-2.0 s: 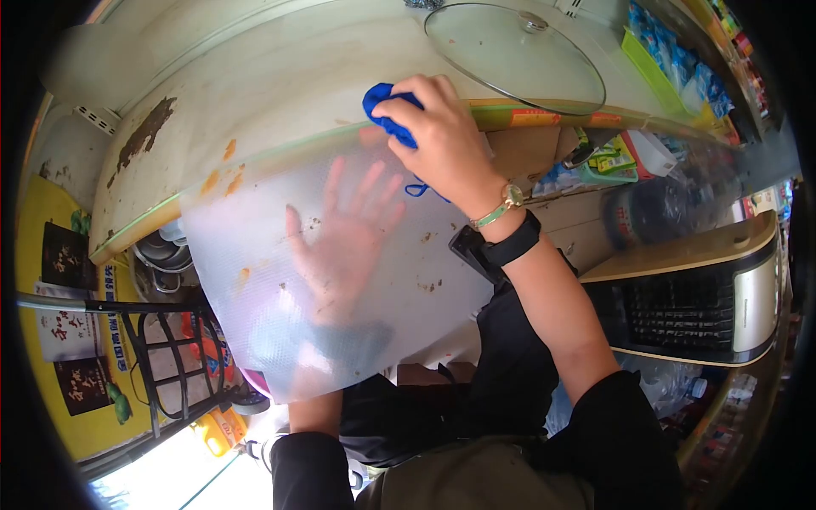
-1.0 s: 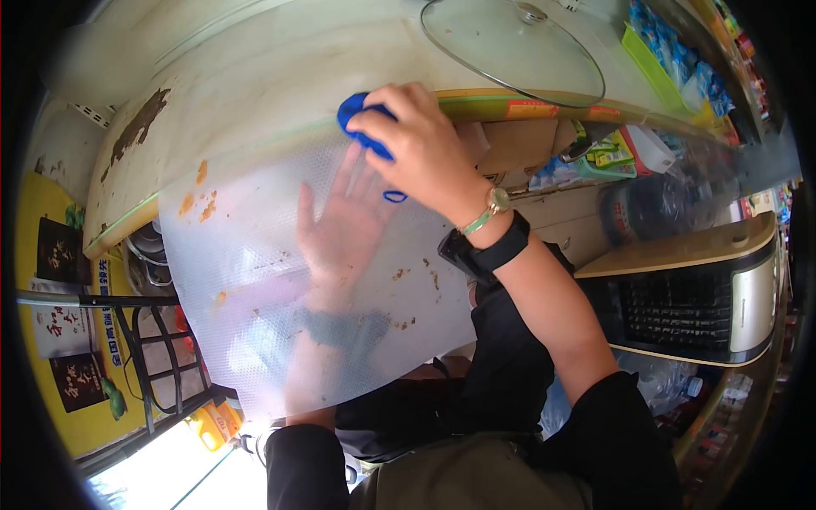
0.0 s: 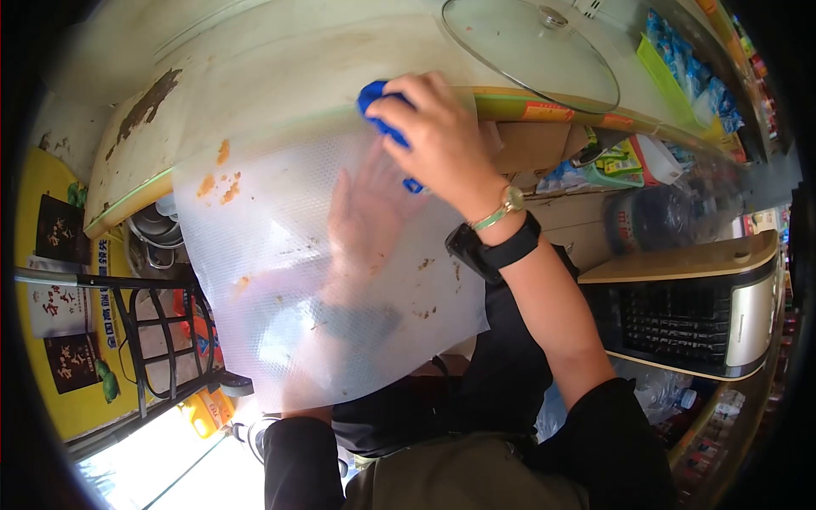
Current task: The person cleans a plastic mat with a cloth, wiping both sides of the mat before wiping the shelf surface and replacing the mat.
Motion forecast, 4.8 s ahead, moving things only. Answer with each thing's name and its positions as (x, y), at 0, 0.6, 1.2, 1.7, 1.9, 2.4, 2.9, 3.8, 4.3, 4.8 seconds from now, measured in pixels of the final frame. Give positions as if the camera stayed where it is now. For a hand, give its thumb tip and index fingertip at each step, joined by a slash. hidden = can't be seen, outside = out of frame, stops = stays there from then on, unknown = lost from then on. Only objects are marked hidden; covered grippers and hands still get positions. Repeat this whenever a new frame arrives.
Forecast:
translucent plastic mat: (334, 204) (318, 201) (321, 206) (337, 203) (325, 210) (315, 222) (318, 188) (301, 201) (300, 220) (300, 231)
blue cloth: (385, 111) (352, 145) (340, 148) (333, 186) (380, 226) (289, 294) (355, 178) (318, 211) (352, 239) (358, 251)
left hand: (341, 167)/(382, 141) (298, 167)/(342, 129) (296, 175)/(355, 144) (327, 176)/(352, 153) (293, 175)/(364, 138) (286, 181)/(352, 134) (274, 175)/(335, 139) (264, 217)/(307, 160) (300, 211)/(342, 148) (320, 207)/(383, 163)
right hand: (391, 134)/(378, 113) (362, 172)/(338, 145) (351, 181)/(329, 151) (366, 204)/(334, 188) (396, 249)/(372, 217) (307, 316)/(274, 276) (377, 196)/(351, 169) (339, 240)/(315, 217) (382, 271)/(352, 249) (386, 275)/(356, 261)

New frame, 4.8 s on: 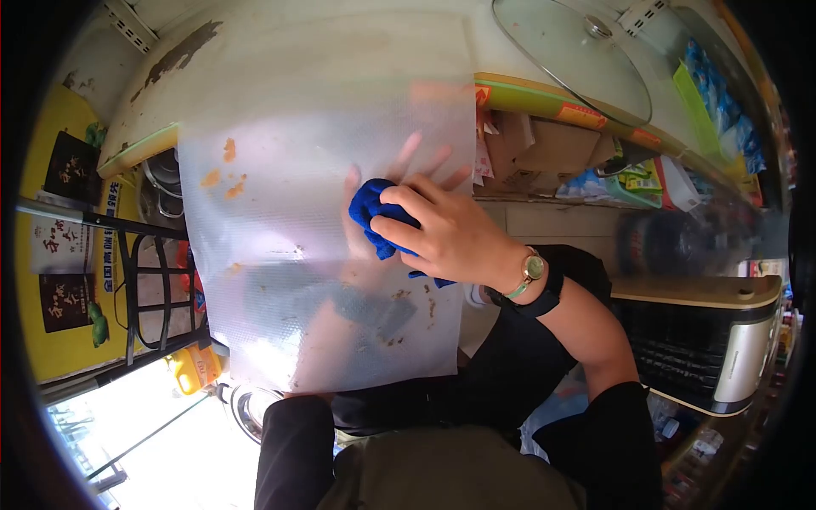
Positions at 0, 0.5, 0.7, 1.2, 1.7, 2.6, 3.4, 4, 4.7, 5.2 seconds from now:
blue cloth: (381, 217) (443, 139) (396, 194) (443, 133) (456, 120) (435, 183) (462, 131) (419, 181) (414, 145) (448, 124)
left hand: (350, 168)/(419, 135) (349, 156)/(417, 129) (349, 159)/(421, 133) (348, 156)/(421, 129) (345, 159)/(421, 136) (338, 164)/(412, 137) (341, 162)/(426, 137) (334, 168)/(415, 142) (345, 168)/(420, 147) (371, 173)/(450, 156)
right hand: (405, 246)/(379, 226) (451, 167)/(442, 138) (413, 224)/(394, 206) (449, 159)/(441, 133) (464, 141)/(457, 118) (451, 199)/(440, 189) (475, 147)/(466, 126) (433, 210)/(420, 196) (421, 175)/(410, 158) (458, 143)/(450, 127)

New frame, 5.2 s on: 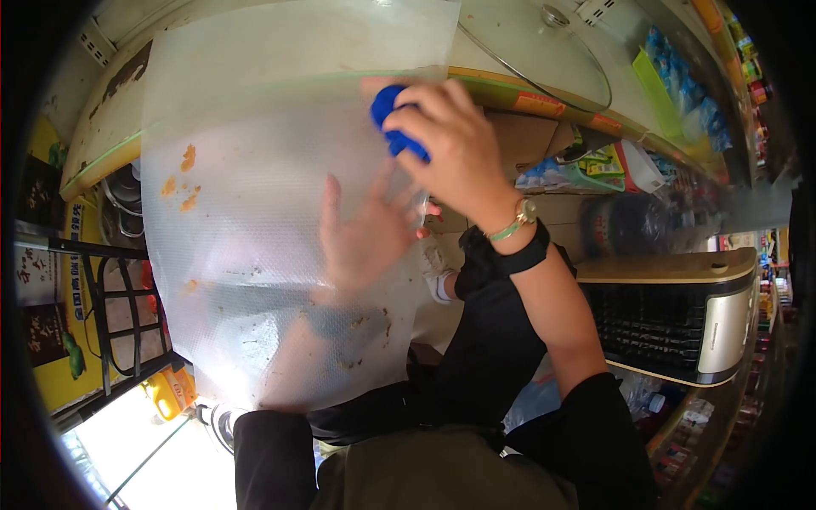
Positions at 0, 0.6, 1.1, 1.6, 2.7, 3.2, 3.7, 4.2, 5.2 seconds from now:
translucent plastic mat: (287, 194) (290, 194) (293, 191) (292, 193) (299, 190) (303, 193) (313, 190) (307, 192) (316, 192)
blue cloth: (399, 120) (409, 117) (442, 89) (393, 127) (403, 121) (473, 78) (467, 76) (418, 103) (348, 179)
left hand: (323, 175)/(403, 153) (335, 177)/(405, 156) (337, 177)/(406, 157) (332, 178)/(404, 160) (342, 176)/(415, 161) (346, 178)/(418, 163) (311, 172)/(349, 146) (277, 161)/(343, 117) (287, 165)/(360, 136)
right hand: (410, 139)/(401, 122) (419, 142)/(409, 125) (445, 109)/(436, 89) (405, 149)/(394, 136) (415, 147)/(403, 130) (474, 88)/(472, 68) (463, 92)/(470, 51) (423, 131)/(421, 85) (355, 210)/(334, 189)

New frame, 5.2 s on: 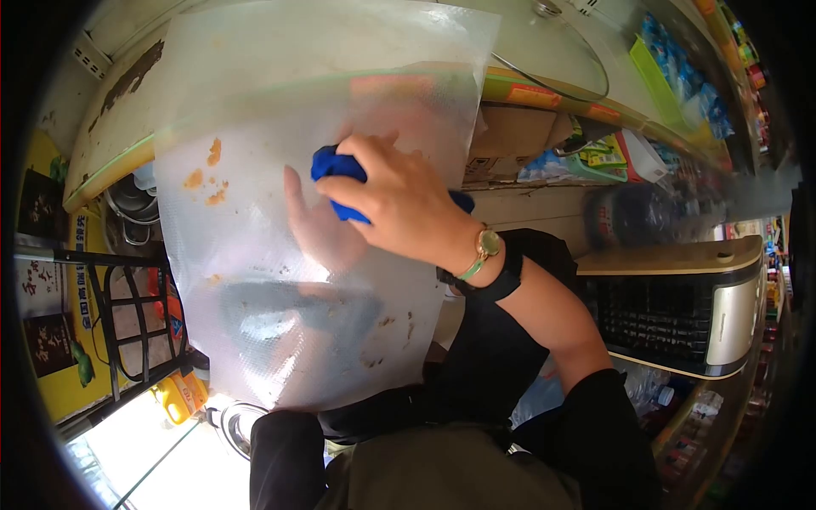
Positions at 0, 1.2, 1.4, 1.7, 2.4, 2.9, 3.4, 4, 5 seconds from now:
translucent plastic mat: (312, 194) (320, 192) (317, 192) (322, 189) stops
blue cloth: (342, 180) (350, 170) (350, 151) (411, 96) (384, 109) (415, 87) (336, 135) (310, 168) (379, 109)
left hand: (282, 168)/(353, 136) (287, 171)/(358, 134) (287, 171)/(358, 137) (294, 162)/(372, 123) (298, 163)/(373, 130) (298, 162)/(377, 125) (294, 179)/(356, 140) (300, 167)/(374, 131) (272, 156)/(340, 111)
right hand: (350, 210)/(327, 190) (361, 186)/(338, 165) (363, 175)/(340, 152) (409, 119)/(398, 90) (386, 131)/(366, 110) (412, 109)/(401, 84) (355, 162)/(334, 144) (326, 193)/(303, 180) (383, 133)/(369, 108)

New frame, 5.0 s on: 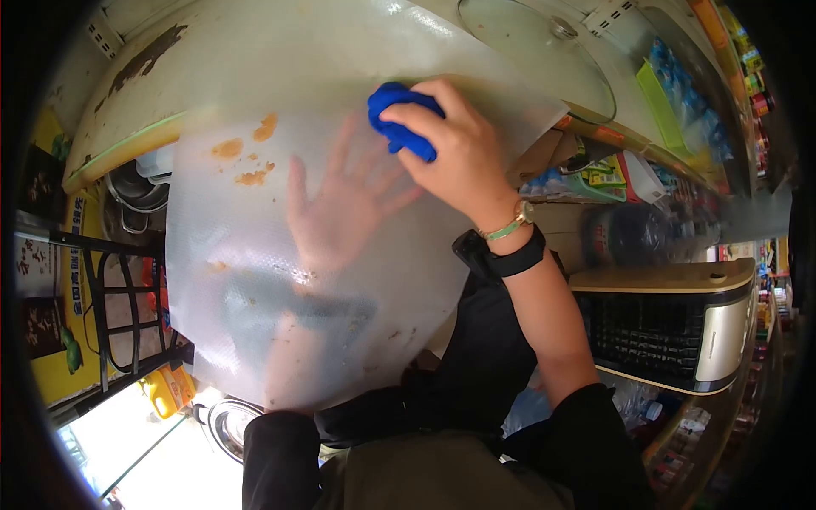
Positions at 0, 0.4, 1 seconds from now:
blue cloth: (403, 117) (353, 145) (352, 146)
left hand: (291, 155)/(361, 116) (291, 160)/(361, 128) (292, 163)/(357, 132)
right hand: (404, 142)/(394, 116) (361, 172)/(344, 146) (362, 171)/(343, 145)

